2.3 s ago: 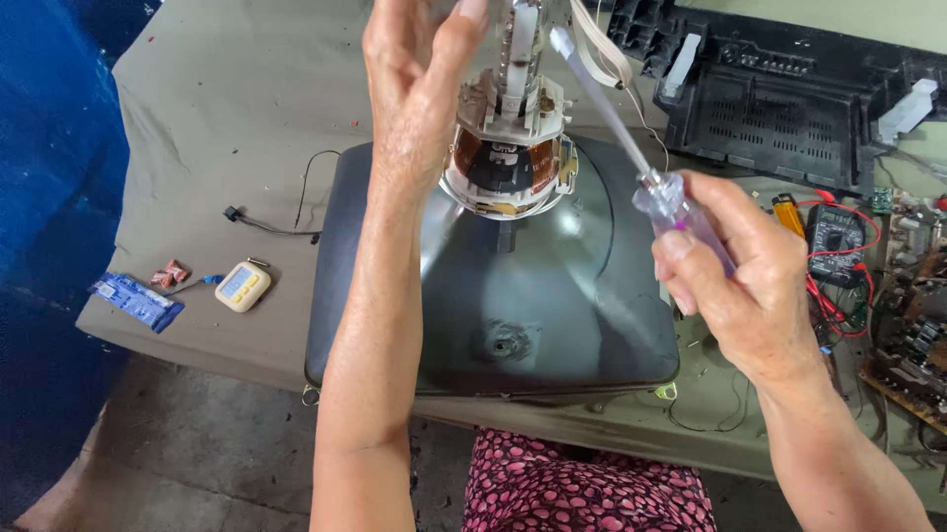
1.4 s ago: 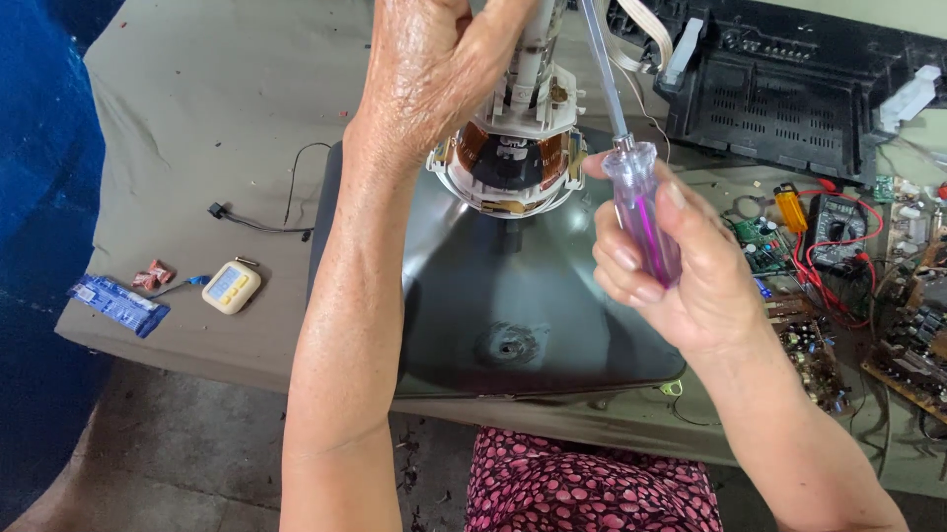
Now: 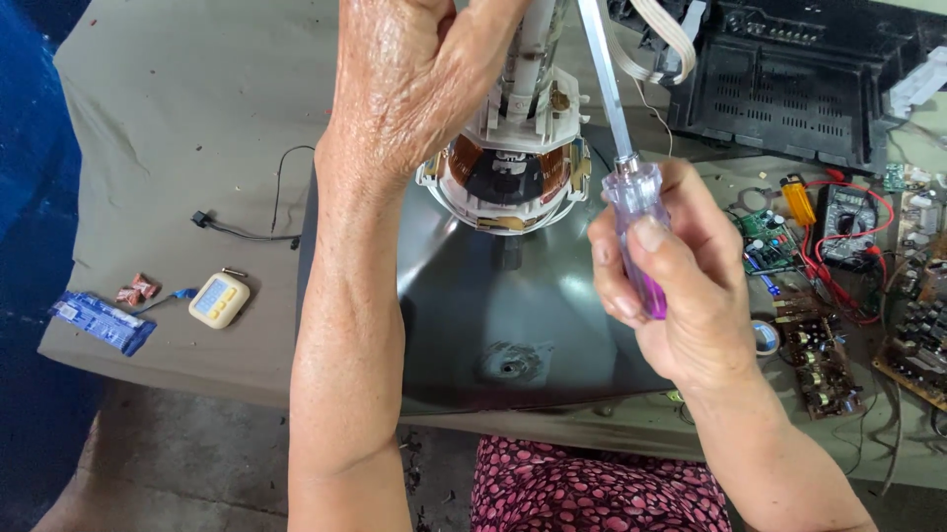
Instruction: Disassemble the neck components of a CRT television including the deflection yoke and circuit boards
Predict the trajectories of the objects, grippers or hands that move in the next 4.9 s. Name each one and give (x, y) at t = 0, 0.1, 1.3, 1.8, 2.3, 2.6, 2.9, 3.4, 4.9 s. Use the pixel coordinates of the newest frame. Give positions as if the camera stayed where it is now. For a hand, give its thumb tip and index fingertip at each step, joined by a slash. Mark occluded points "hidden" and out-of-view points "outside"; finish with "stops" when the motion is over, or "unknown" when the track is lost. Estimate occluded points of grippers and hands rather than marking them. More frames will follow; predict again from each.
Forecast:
screwdriver with clear purple handle: (629, 174) (624, 173) (664, 151) (669, 179) (664, 242) (676, 265) (770, 198) (692, 167) (699, 187)
brown work glove: hidden hidden hidden hidden (711, 221) (711, 221) (711, 221) (711, 221) (887, 283)
right hand: (634, 226)/(623, 202) (633, 230)/(606, 212) (672, 189)/(637, 168) (683, 214)/(654, 211) (677, 298)/(655, 259) (684, 319)/(675, 290) (763, 227)/(766, 223) (694, 183)/(709, 176) (914, 219)/(905, 218)

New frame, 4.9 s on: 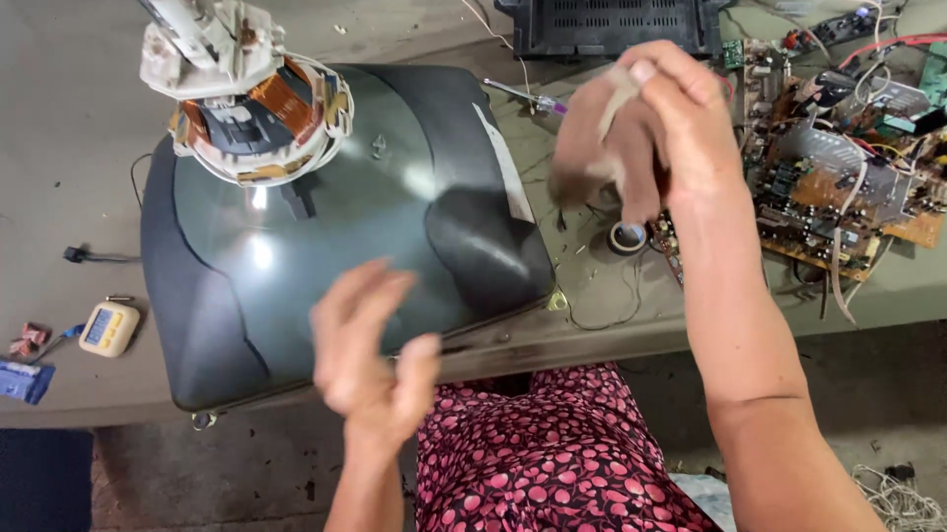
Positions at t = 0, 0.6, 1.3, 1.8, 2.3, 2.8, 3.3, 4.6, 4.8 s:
screwdriver with clear purple handle: (534, 100) (534, 100) (534, 100) (534, 100) (534, 100) (534, 100) (534, 100) (587, 116) (587, 122)
brown work glove: (607, 140) (471, 337) (577, 171) (570, 183) (570, 183) (570, 183) (554, 177) (555, 187) (555, 187)
roll of black tape: (627, 236) (627, 236) (627, 236) (630, 237) (616, 222) hidden hidden (614, 233) (614, 233)
left hand: (421, 333)/(402, 286) (437, 338)/(434, 323) (428, 360)/(423, 338) (417, 348)/(412, 335) (415, 346)/(411, 333) (417, 342)/(412, 328) (412, 341)/(407, 328) (412, 331)/(406, 318) (408, 333)/(404, 319)
right hand: (628, 76)/(619, 77) (483, 361)/(471, 286) (578, 194)/(615, 149) (623, 255)/(635, 250) (614, 239)/(624, 229) (572, 226)/(588, 180) (570, 193)/(570, 182) (611, 126)/(624, 114) (609, 126)/(616, 123)

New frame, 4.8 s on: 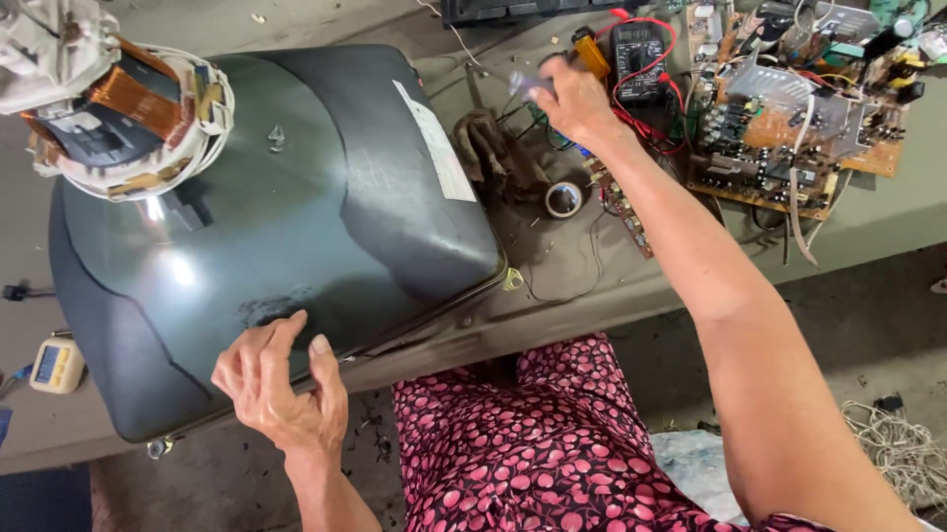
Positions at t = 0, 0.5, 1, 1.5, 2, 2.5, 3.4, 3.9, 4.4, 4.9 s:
screwdriver with clear purple handle: (521, 84) (504, 114) stops
slim blue screwdriver: (583, 149) (572, 148) (559, 147) (563, 145) (368, 306) (253, 301) (157, 128) (168, 119) (176, 136) (204, 113)
left hand: (310, 335)/(305, 321) (300, 344)/(296, 330) (290, 348)/(286, 331) (271, 361)/(267, 338) (330, 333)/(331, 294) (195, 265)/(197, 273) outside outside outside outside
right hand: (537, 86)/(545, 81) (566, 157)/(596, 146) (550, 137)/(551, 136) (568, 158)/(578, 152) (396, 329)/(391, 292) (293, 334)/(269, 282) (205, 150)/(158, 110) (204, 139)/(180, 112) (196, 143)/(182, 146) (227, 132)/(210, 105)

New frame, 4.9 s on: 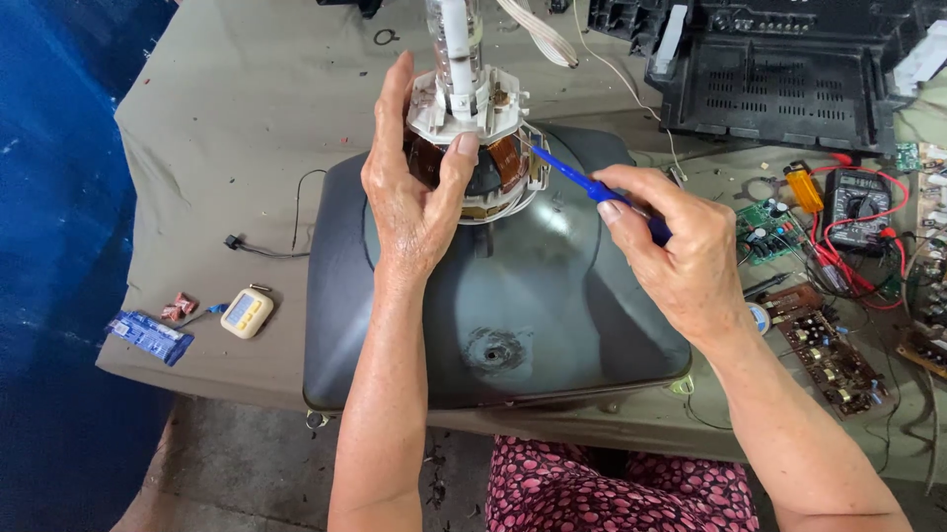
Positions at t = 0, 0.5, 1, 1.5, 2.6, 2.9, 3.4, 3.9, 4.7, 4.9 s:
slim blue screwdriver: (596, 189) (598, 190) (559, 205) (618, 167) (573, 175) (567, 190) (624, 188) (602, 176) (528, 189) (564, 178)
left hand: (463, 139)/(406, 63) (459, 141)/(400, 69) (453, 142)/(396, 72) (456, 143)/(400, 70) (469, 133)/(414, 66) (465, 134)/(412, 65) (461, 139)/(404, 68) (456, 146)/(405, 77) (419, 144)/(394, 82) (403, 146)/(387, 86)
right hand: (608, 208)/(601, 184) (612, 207)/(607, 180) (576, 220)/(558, 211) (633, 190)/(621, 167) (586, 176)/(557, 181) (589, 195)/(556, 194) (639, 209)/(622, 166) (610, 197)/(595, 157) (503, 238)/(513, 181) (576, 218)/(562, 168)

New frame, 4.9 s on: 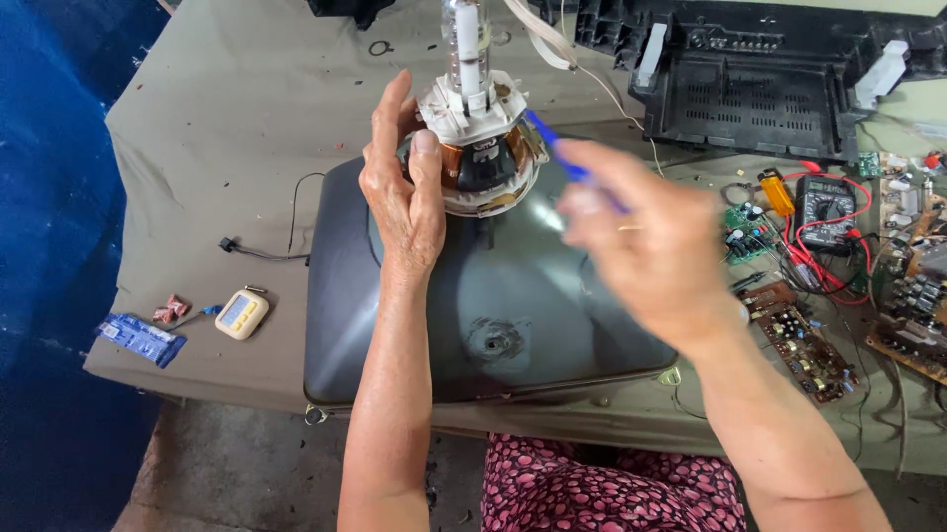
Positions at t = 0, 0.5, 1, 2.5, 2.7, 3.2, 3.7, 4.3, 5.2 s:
slim blue screwdriver: (570, 164) (582, 177) (494, 202) (457, 192) (519, 198) (551, 165) (590, 170) (511, 205) (543, 188)
left hand: (421, 136)/(407, 82) (416, 134)/(409, 78) (401, 136)/(404, 75) (379, 140)/(406, 97) (381, 141)/(407, 99) (383, 142)/(409, 98) (381, 142)/(402, 100) (373, 150)/(397, 107) (371, 151)/(380, 108)
right hand: (580, 199)/(567, 155) (590, 187)/(561, 162) (476, 230)/(481, 189) (415, 233)/(432, 203) (503, 221)/(494, 195) (584, 176)/(547, 170) (625, 176)/(582, 169) (518, 242)/(505, 213) (593, 203)/(561, 181)

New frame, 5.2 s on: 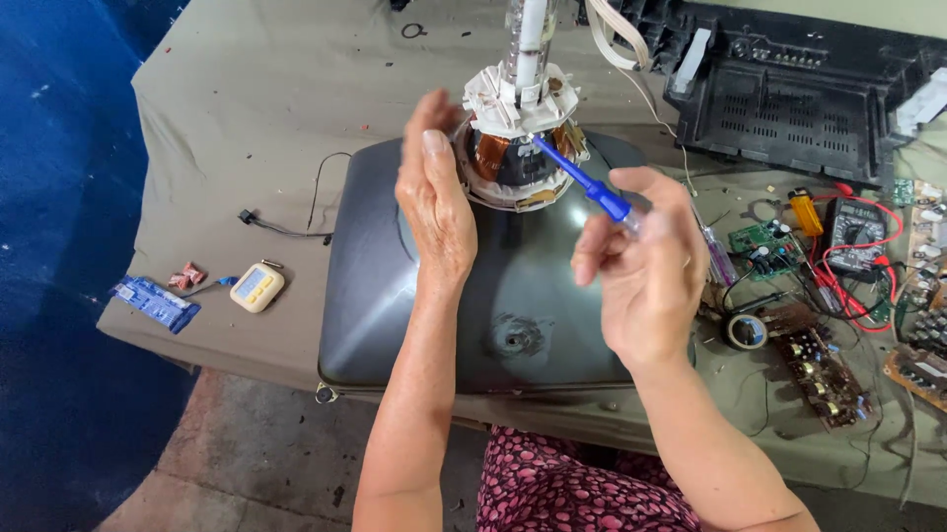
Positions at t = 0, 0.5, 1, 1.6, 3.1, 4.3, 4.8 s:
slim blue screwdriver: (598, 192) (496, 245) (381, 139) (343, 28) (381, 145) (408, 166) (418, 176)
left hand: (427, 139)/(436, 97) (500, 245)/(527, 230) (373, 152)/(381, 125) (336, 46)/(345, 47) (389, 159)/(399, 133) (405, 183)/(407, 165) (414, 184)/(406, 167)
right hand: (651, 211)/(616, 187) (505, 318)/(517, 259) (518, 187)/(589, 106) (518, 188)/(567, 113) (512, 198)/(558, 115) (516, 195)/(561, 115) (518, 194)/(566, 114)

